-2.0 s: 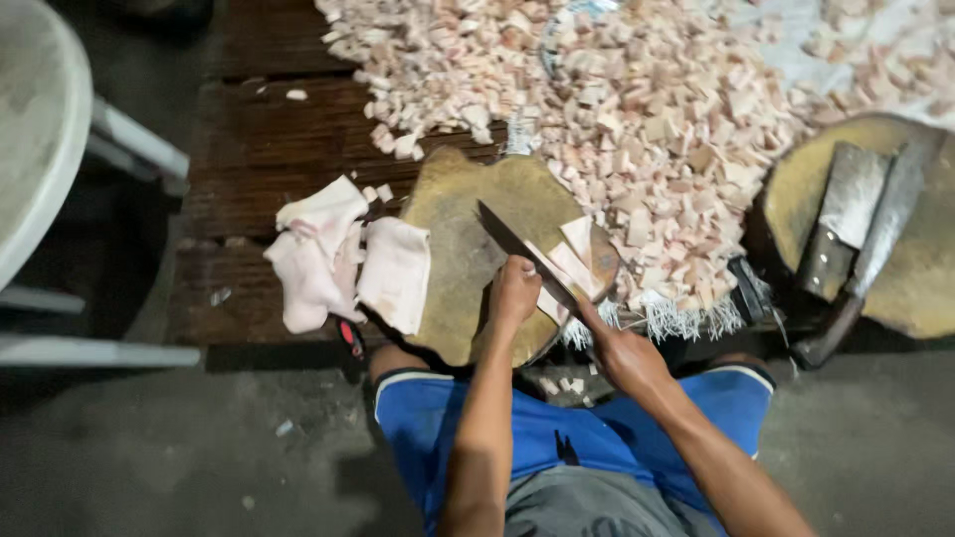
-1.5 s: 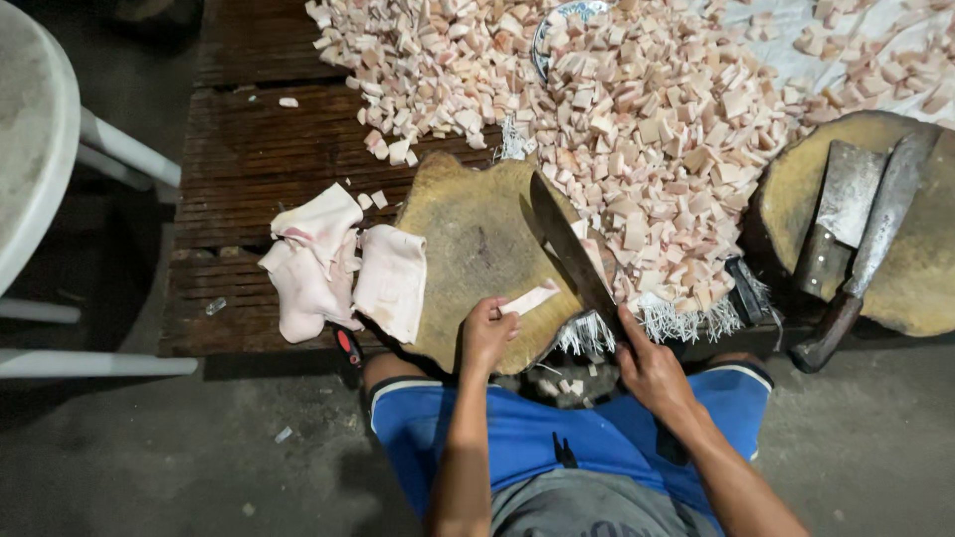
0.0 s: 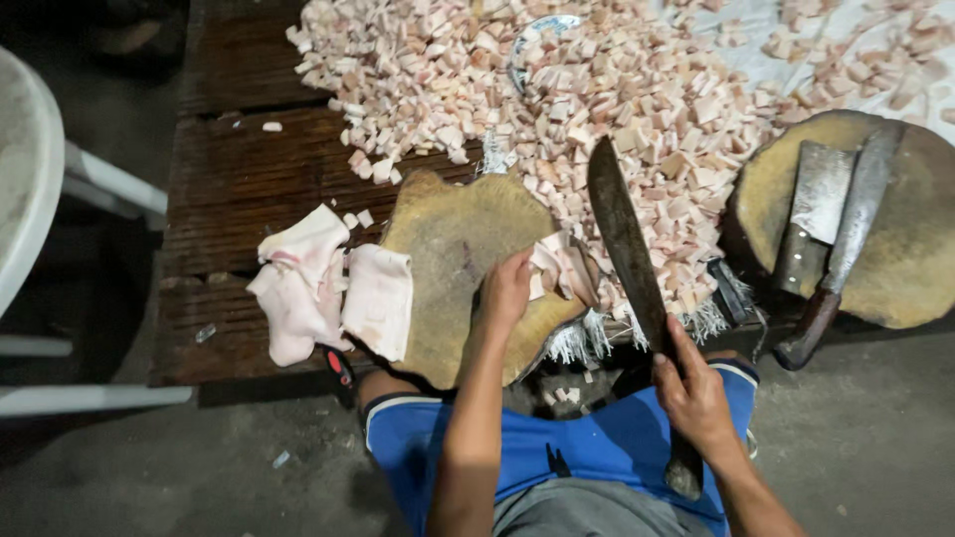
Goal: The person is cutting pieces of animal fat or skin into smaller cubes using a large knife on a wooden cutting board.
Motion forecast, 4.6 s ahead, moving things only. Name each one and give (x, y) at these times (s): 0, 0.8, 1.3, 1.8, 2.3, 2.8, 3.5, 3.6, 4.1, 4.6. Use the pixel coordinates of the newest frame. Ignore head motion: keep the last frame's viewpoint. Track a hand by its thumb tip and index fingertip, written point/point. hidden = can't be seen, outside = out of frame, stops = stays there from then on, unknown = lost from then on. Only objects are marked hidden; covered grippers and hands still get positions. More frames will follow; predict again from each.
long dark machete: (633, 268) (648, 287) (588, 316) (581, 267) (590, 269) (610, 231) (542, 294) (551, 284) (544, 305) (661, 265)
pork skin strip: hidden (562, 235) (499, 217) (541, 296) (530, 298) (535, 299) (532, 306) (532, 310) (531, 314) hidden
left hand: (529, 267)/(532, 249) (563, 258)/(552, 227) (504, 222)/(508, 213) (534, 301)/(534, 286) (512, 310)/(510, 299) (527, 309)/(522, 296) (521, 310)/(515, 306) (523, 313)/(514, 308) (506, 305)/(501, 301) (565, 235)/(563, 223)
right hand: (660, 361)/(671, 318) (671, 377)/(681, 338) (647, 413)/(646, 364) (627, 351)/(625, 305) (632, 373)/(627, 325) (640, 364)/(646, 324) (617, 391)/(600, 338) (620, 381)/(610, 329) (615, 389)/(603, 339) (675, 352)/(688, 314)

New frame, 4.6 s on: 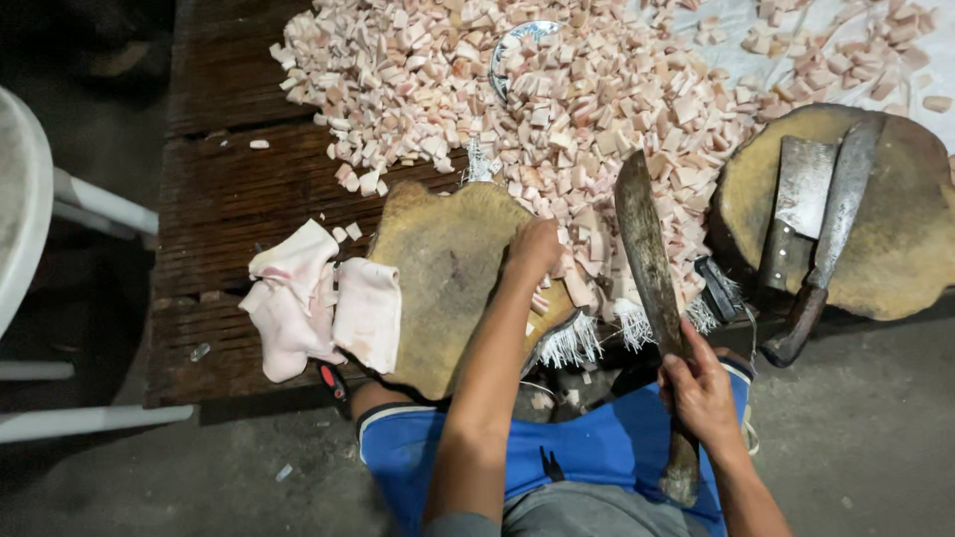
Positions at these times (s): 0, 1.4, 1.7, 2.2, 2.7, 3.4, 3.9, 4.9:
long dark machete: (651, 272) (586, 248) (534, 306) (540, 285) (593, 263) (636, 259) (541, 320) (558, 270)
tapered pork skin strip: (566, 260) (516, 311) (509, 311) (508, 317) hidden hidden hidden hidden
pork skin strip: hidden hidden hidden hidden hidden (567, 243) (486, 257) (531, 320)
left hand: (556, 243)/(554, 231) (499, 310)/(497, 305) (496, 313)/(493, 307) (491, 324)/(477, 315) (529, 282)/(526, 276) (565, 251)/(558, 243) (492, 277)/(488, 261) (519, 343)/(513, 322)
right hand: (668, 359)/(680, 320) (643, 381)/(651, 340) (612, 409)/(593, 353) (606, 404)/(595, 354) (628, 356)/(632, 317) (657, 358)/(668, 322) (616, 403)/(600, 355) (630, 376)/(621, 328)

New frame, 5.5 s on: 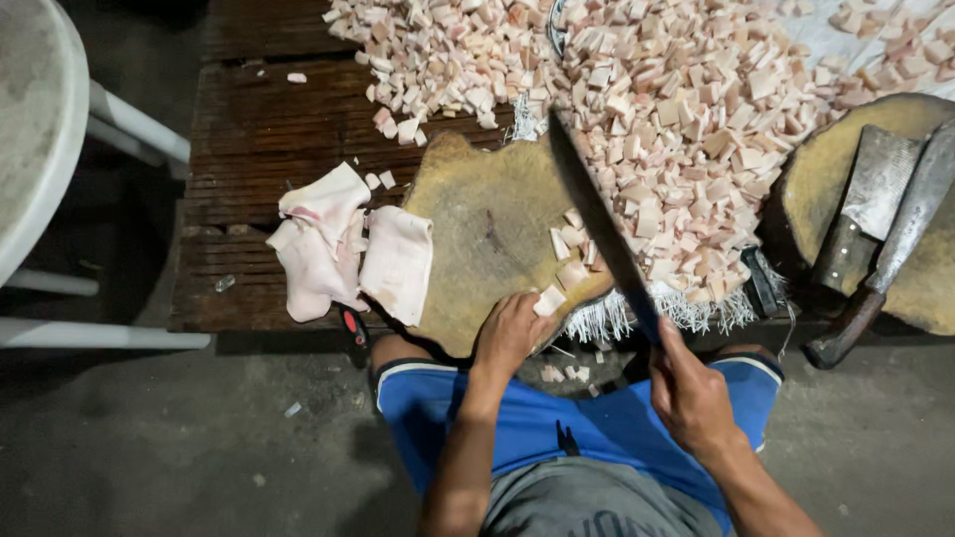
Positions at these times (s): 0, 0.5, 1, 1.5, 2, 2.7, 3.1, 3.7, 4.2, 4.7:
long dark machete: (606, 231) (576, 283) (618, 211) (561, 258) (629, 248) (647, 272) (647, 268) (623, 271) (609, 251) (638, 235)
large pork skin slab: (397, 263) (397, 263) (397, 263) (403, 253) (469, 225) (560, 278) (575, 277) (517, 274) (536, 244) (537, 236)
left hand: (547, 324)/(535, 301) (530, 321)/(523, 305) (474, 299)/(458, 277) (409, 291)/(398, 275) (443, 176)/(457, 167) (487, 311)/(461, 285) (576, 298)/(523, 282) (494, 275)/(486, 263) (534, 230)/(527, 216) (581, 291)/(573, 275)
right hand: (660, 373)/(668, 329) (646, 399)/(641, 348) (657, 321)/(661, 274) (604, 339)/(608, 304) (652, 340)/(662, 303) (666, 361)/(676, 327) (660, 353)/(672, 320) (652, 361)/(665, 323) (644, 346)/(652, 308) (665, 333)/(677, 295)

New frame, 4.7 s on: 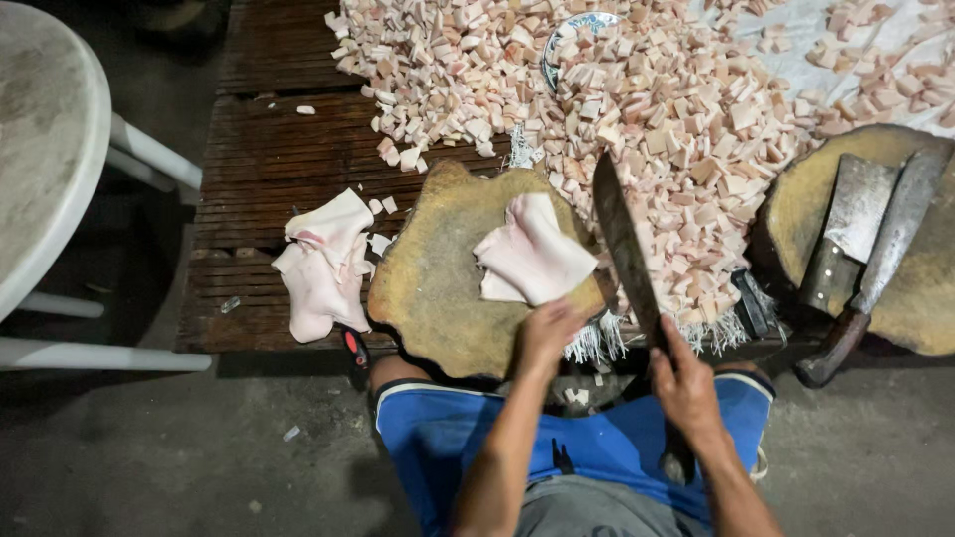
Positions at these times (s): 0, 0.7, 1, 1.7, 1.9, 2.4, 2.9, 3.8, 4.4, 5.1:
long dark machete: (630, 257) (577, 279) (540, 308) (547, 308) (548, 307) (518, 273) (519, 289) (561, 291) (626, 292) (660, 291)
large pork skin slab: (533, 257) (521, 285) (531, 284) (526, 277) (525, 290) (519, 292) (553, 282) stops
squarish pork skin piece: hidden hidden hidden hidden hidden hidden (465, 331) (447, 349) (445, 300) (445, 300)
left hand: (577, 311)/(569, 295) (504, 329)/(475, 309) (511, 342)/(479, 316) (491, 339)/(469, 319) (498, 356)/(478, 334) (501, 365)/(480, 342) (464, 362)/(446, 335) (446, 364)/(443, 305) (548, 329)/(562, 297) (597, 215)/(597, 212)
right hand: (658, 351)/(669, 314) (633, 385)/(633, 338) (619, 412)/(605, 358) (637, 413)/(614, 355) (627, 410)/(612, 352) (607, 375)/(594, 325) (600, 384)/(581, 336) (610, 377)/(611, 334) (652, 382)/(662, 345) (671, 381)/(686, 344)

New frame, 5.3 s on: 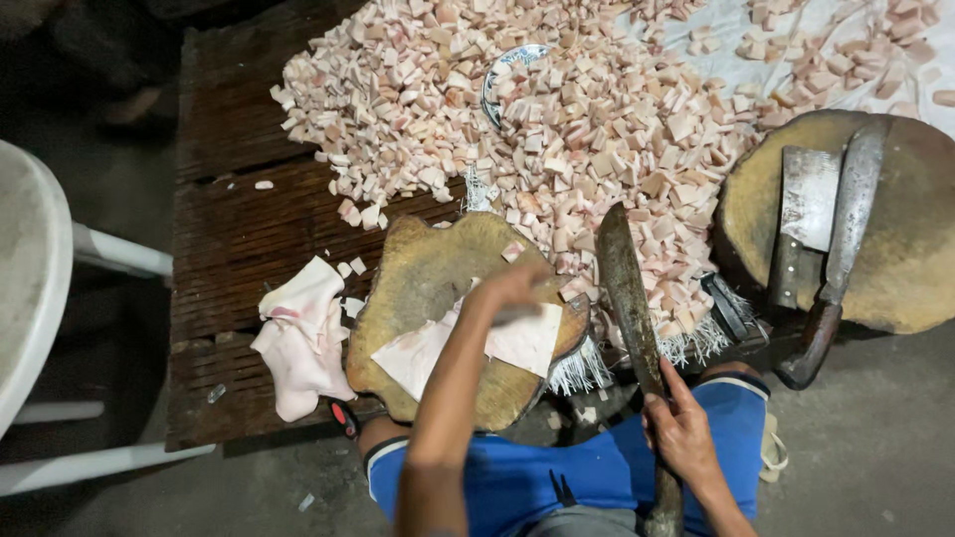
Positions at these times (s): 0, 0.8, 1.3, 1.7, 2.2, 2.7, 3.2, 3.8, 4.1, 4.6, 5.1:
long dark machete: (628, 306) (606, 296) (549, 294) (549, 261) (527, 309) (533, 284) (556, 314) (534, 324) (578, 301) (615, 238) (632, 215)
large pork skin slab: (525, 334) (510, 295) (498, 332) (501, 336) (498, 346) (492, 329) (454, 351) (431, 360) (412, 357) stops
pinkish pork skin strip: hidden hidden hidden hidden hidden hidden (486, 335) (486, 335) (486, 335) (515, 320) (506, 320)
left hand: (541, 309)/(549, 270) (498, 329)/(474, 304) (487, 370)/(481, 352) (493, 364)/(494, 354) (483, 372)/(483, 353) (483, 339)/(470, 329) (459, 354)/(444, 334) (427, 363)/(419, 349) (501, 326)/(470, 299) (521, 336)/(511, 315) (516, 331)/(514, 316)
right hand: (648, 397)/(660, 358) (637, 391)/(646, 349) (612, 403)/(607, 354) (630, 398)/(630, 344) (600, 403)/(585, 350) (610, 387)/(597, 342) (631, 418)/(617, 364) (609, 411)/(595, 364) (624, 406)/(628, 356) (644, 381)/(661, 344) (662, 375)/(681, 341)

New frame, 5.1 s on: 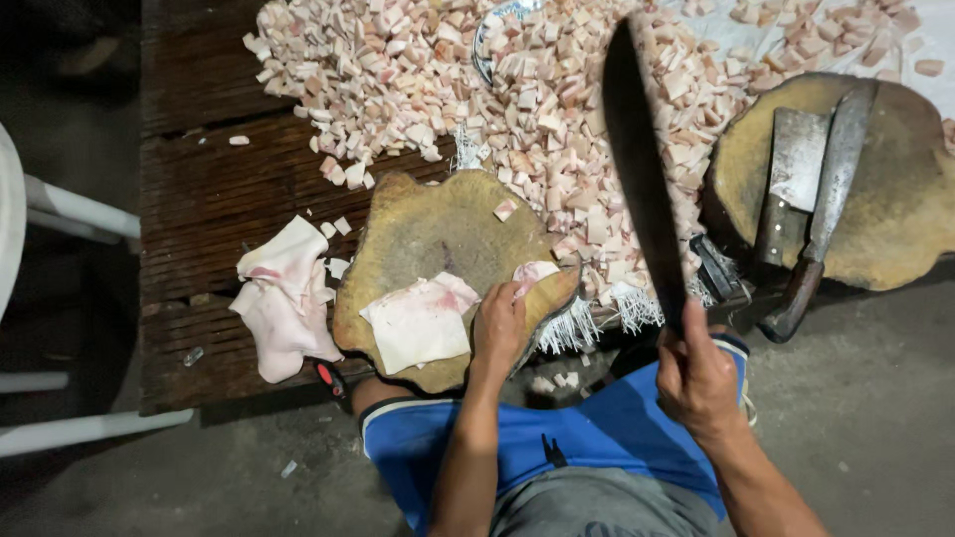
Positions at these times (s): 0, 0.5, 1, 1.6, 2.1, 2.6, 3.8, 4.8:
long dark machete: (646, 179) (611, 212) (580, 243) (580, 236) (549, 261) (544, 267) (596, 262) (561, 268)
large pork skin slab: (421, 322) (421, 322) (421, 322) (421, 322) (421, 322) (425, 317) (417, 314) (526, 286)
pinkish pork skin strip: (533, 274) (531, 276) (529, 285) (525, 291) (521, 291) hidden hidden hidden
left hand: (521, 299)/(519, 285) (522, 298)/(519, 285) (526, 300)/(522, 288) (526, 300)/(521, 292) (527, 302)/(523, 297) (428, 334)/(371, 330) (403, 313)/(399, 322) (513, 297)/(500, 287)
right hand: (669, 340)/(693, 305) (658, 344)/(668, 296) (639, 354)/(637, 306) (641, 354)/(640, 308) (615, 358)/(608, 309) (636, 348)/(611, 304) (626, 344)/(632, 307) (618, 367)/(614, 317)

